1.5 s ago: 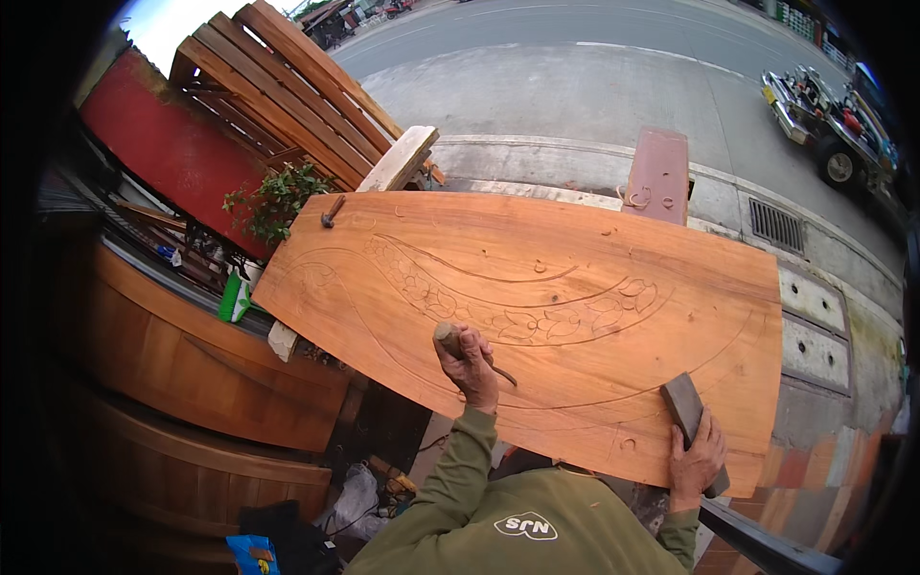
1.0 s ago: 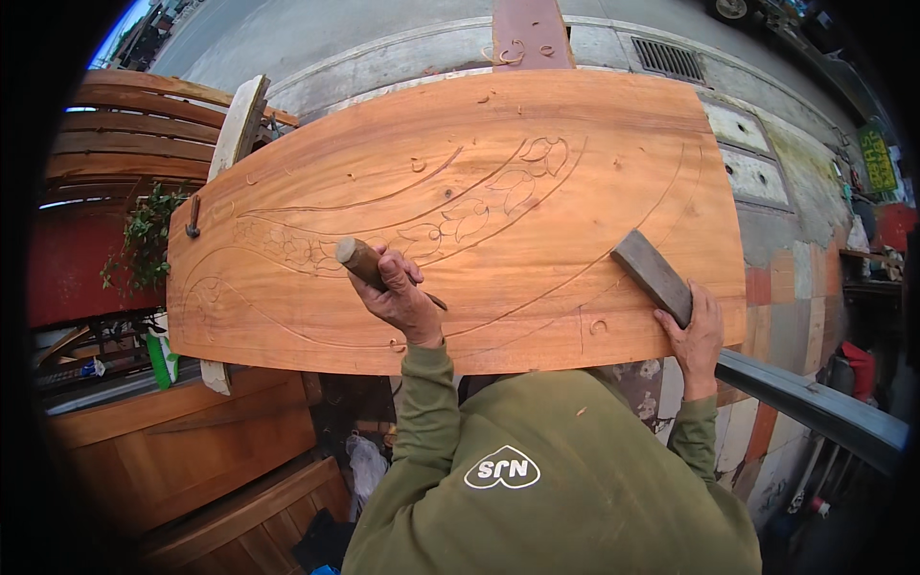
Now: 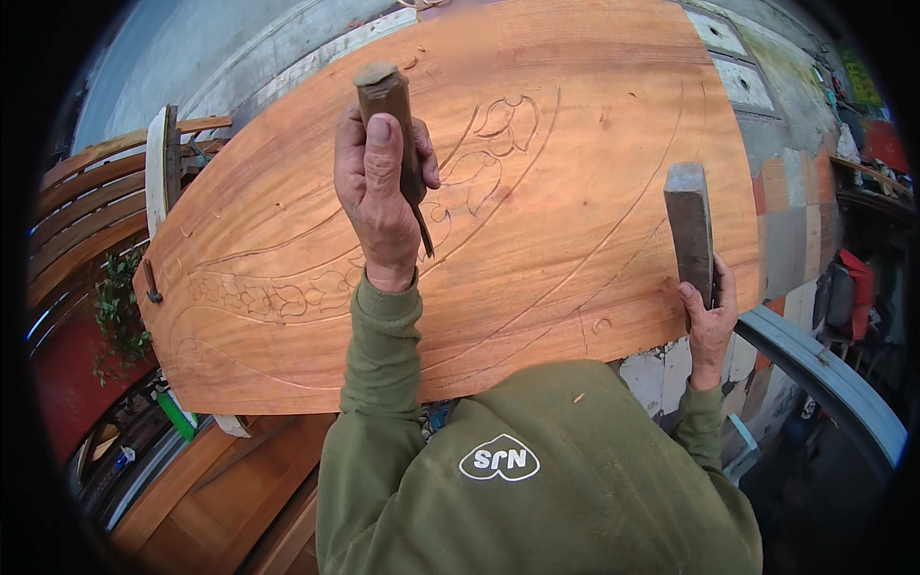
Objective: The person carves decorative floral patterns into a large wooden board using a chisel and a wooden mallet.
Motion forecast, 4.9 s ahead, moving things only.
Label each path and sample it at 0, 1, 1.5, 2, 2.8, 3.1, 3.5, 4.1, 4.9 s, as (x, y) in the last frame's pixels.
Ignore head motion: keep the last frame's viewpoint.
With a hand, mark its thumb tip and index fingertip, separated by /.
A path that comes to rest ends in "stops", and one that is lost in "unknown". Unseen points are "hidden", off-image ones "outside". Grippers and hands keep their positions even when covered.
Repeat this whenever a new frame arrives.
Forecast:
wooden-handled chisel: (404, 161) (401, 120) (383, 121) (387, 113) (390, 105) (393, 103) (408, 99) (405, 104) (381, 140)
dark wooden block mallet: (691, 237) (704, 236) (697, 224) (699, 229) (700, 211) (700, 209) (707, 160) hidden hidden
left hand: (375, 122)/(399, 88) (351, 92)/(358, 63) (374, 113)/(348, 85) (377, 104)/(354, 73) (378, 89)/(354, 59) (384, 88)/(361, 56) (400, 78)/(379, 42) (403, 89)/(379, 62) (335, 100)/(342, 119)
right hand: (680, 284)/(707, 254) (665, 284)/(689, 256) (656, 284)/(682, 252) (652, 291)/(685, 252) (650, 279)/(685, 238) (649, 279)/(683, 238) (648, 242)/(685, 200) outside unknown

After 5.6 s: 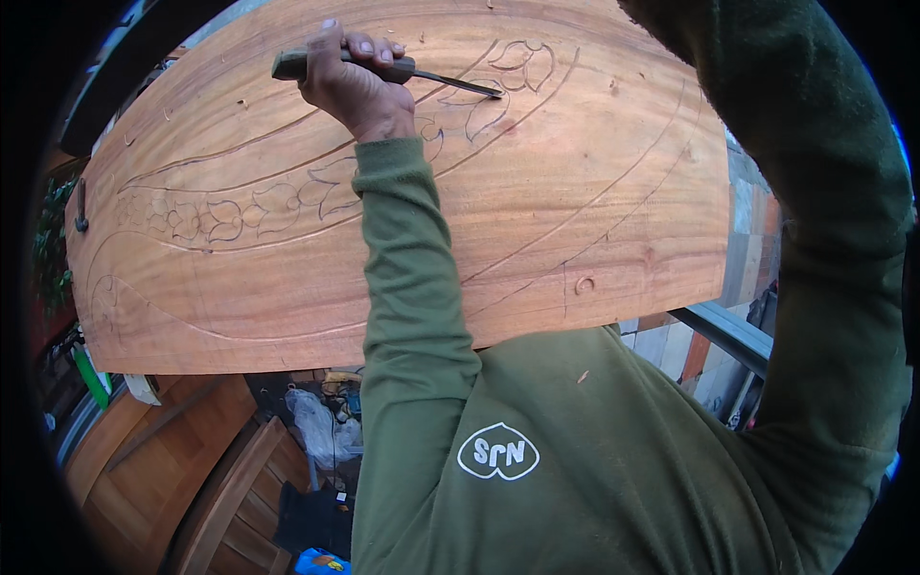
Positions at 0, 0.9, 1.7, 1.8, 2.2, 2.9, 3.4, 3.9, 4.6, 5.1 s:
wooden-handled chisel: (385, 70) (411, 129) (469, 167) (479, 150) (528, 196) (483, 216) (481, 230) (492, 77) (588, 201) (609, 211)
dark wooden block mallet: (132, 65) (322, 165) (480, 338) (548, 329) (528, 84) (671, 191) (717, 202) (695, 182) (672, 175) (696, 209)
left hand: (336, 24)/(339, 42) (344, 108)/(365, 127) (418, 161)/(417, 165) (423, 162)/(400, 155) (488, 165)/(462, 169) (496, 178)/(465, 175) (400, 205)/(442, 146) (491, 26)/(500, 21) (660, 260)/(661, 213) (673, 267)/(681, 230)
right hand: outside (494, 43)/(366, 45) (486, 169)/(411, 266) (506, 187)/(440, 290) (594, 56)/(548, 43) (637, 246)/(668, 186) (530, 289)/(536, 263) (641, 246)/(681, 218) (650, 247)/(680, 225) (646, 279)/(663, 250)

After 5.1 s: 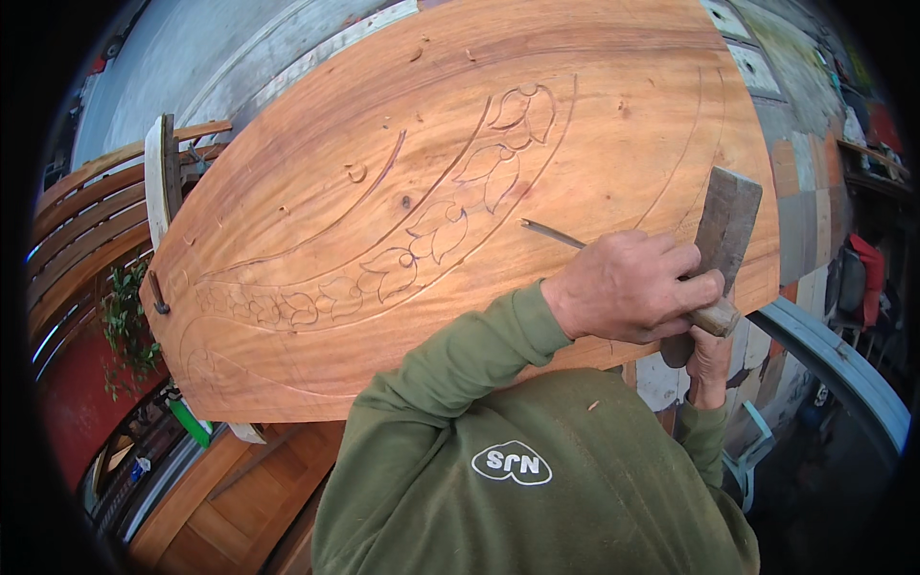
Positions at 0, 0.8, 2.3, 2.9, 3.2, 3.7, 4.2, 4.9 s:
wooden-handled chisel: (628, 272) (626, 168) (596, 215) (572, 248) (559, 243) (549, 256) (519, 257) (482, 261)
dark wooden block mallet: (717, 259) (735, 226) (725, 305) (661, 350) (616, 373) (549, 491) (466, 426) (348, 500)
left hand: (698, 319)/(702, 284) (701, 174)/(686, 171) (652, 247)/(651, 237) (601, 299)/(613, 286) (605, 310)/(611, 304) (585, 320)/(574, 314) (543, 331)/(534, 319) (510, 297)/(507, 285)
right hand: (689, 311)/(710, 269) (706, 282)/(708, 258) (660, 318)/(733, 309) (620, 336)/(676, 351) (599, 353)/(666, 371) (584, 367)/(639, 413) (565, 362)/(587, 385) (530, 387)/(525, 424)

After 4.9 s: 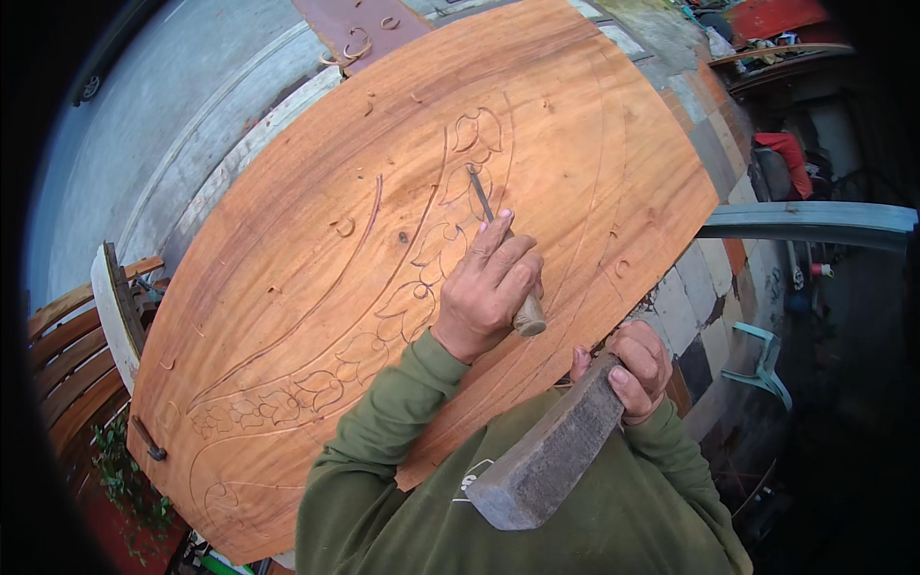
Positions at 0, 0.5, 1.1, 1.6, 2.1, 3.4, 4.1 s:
wooden-handled chisel: (502, 252) (483, 248) (432, 236) (413, 223) (425, 219) (493, 197) (535, 312)
dark wooden block mallet: (555, 446) (526, 345) (435, 348) (401, 340) (487, 313) (622, 199) (626, 193)
left hand: (534, 275)/(533, 258) (502, 274)/(509, 260) (447, 263)/(451, 249) (419, 266)/(432, 241) (446, 247)/(456, 231) (513, 190)/(458, 166) (600, 270)/(564, 223)
right hand: (585, 342)/(609, 355) (577, 323)/(562, 309) (505, 326)/(460, 301) (468, 307)/(421, 280) (568, 295)/(555, 257) (650, 233)/(655, 179) (650, 226)/(661, 179)

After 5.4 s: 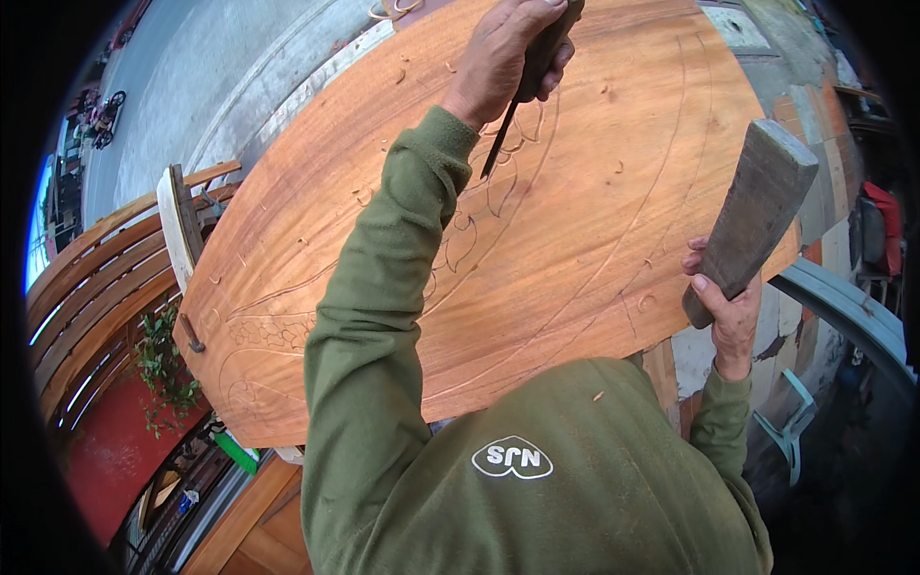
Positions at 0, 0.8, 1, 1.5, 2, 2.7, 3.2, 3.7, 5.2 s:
dark wooden block mallet: (750, 220) (747, 226) (749, 225) (751, 223) (753, 225) (824, 143) (666, 37) (698, 31) (678, 15)
left hand: outside/(567, 13) outside/(578, 15) outside/(580, 17) outside/(587, 14) outside/(591, 15) outside/(583, 6) outside/(578, 11) outside/(571, 16) outside/(550, 18)
right hand: (696, 277)/(715, 240) (696, 280)/(722, 245) (696, 280)/(722, 244) (697, 280)/(724, 244) (698, 282)/(726, 246) (808, 134)/(825, 113) (670, 87)/(662, 9) (662, 31)/outside outside

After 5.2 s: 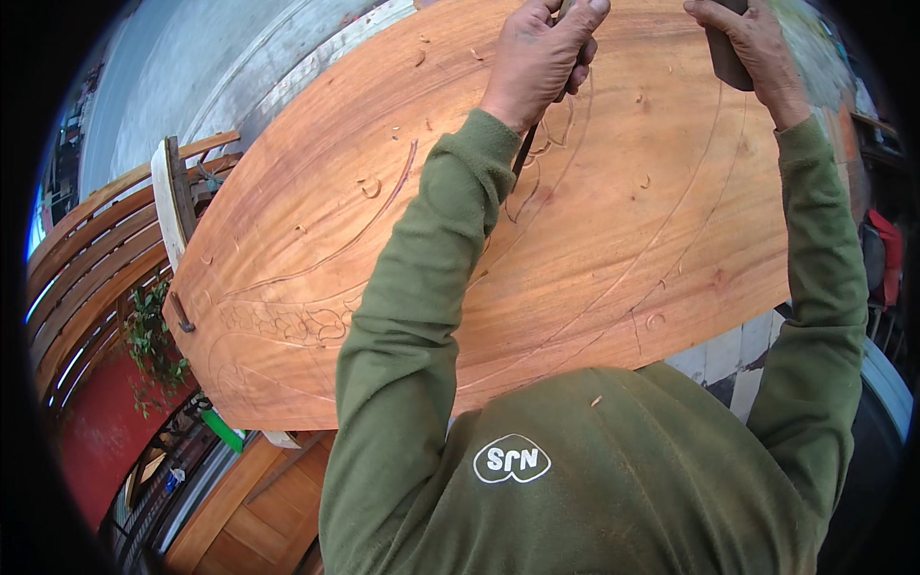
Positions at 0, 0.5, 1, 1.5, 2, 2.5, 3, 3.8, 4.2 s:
wooden-handled chisel: (552, 86) (545, 91) (535, 90) (533, 84) (510, 91) (488, 94) (467, 107) (431, 132) (420, 151)
dark wooden block mallet: (727, 36) (705, 15) (724, 25) (707, 6) outside outside hidden hidden hidden
left hand: outside/(594, 17) outside/(595, 29) outside/(571, 17) outside/(561, 10) outside/(530, 13) (480, 0)/(499, 21) (432, 13)/(451, 23) (367, 58)/(389, 62) (342, 96)/(370, 89)
right hand: (693, 6)/outside (669, 17)/outside outside outside outside (605, 8)/outside outside outside outside

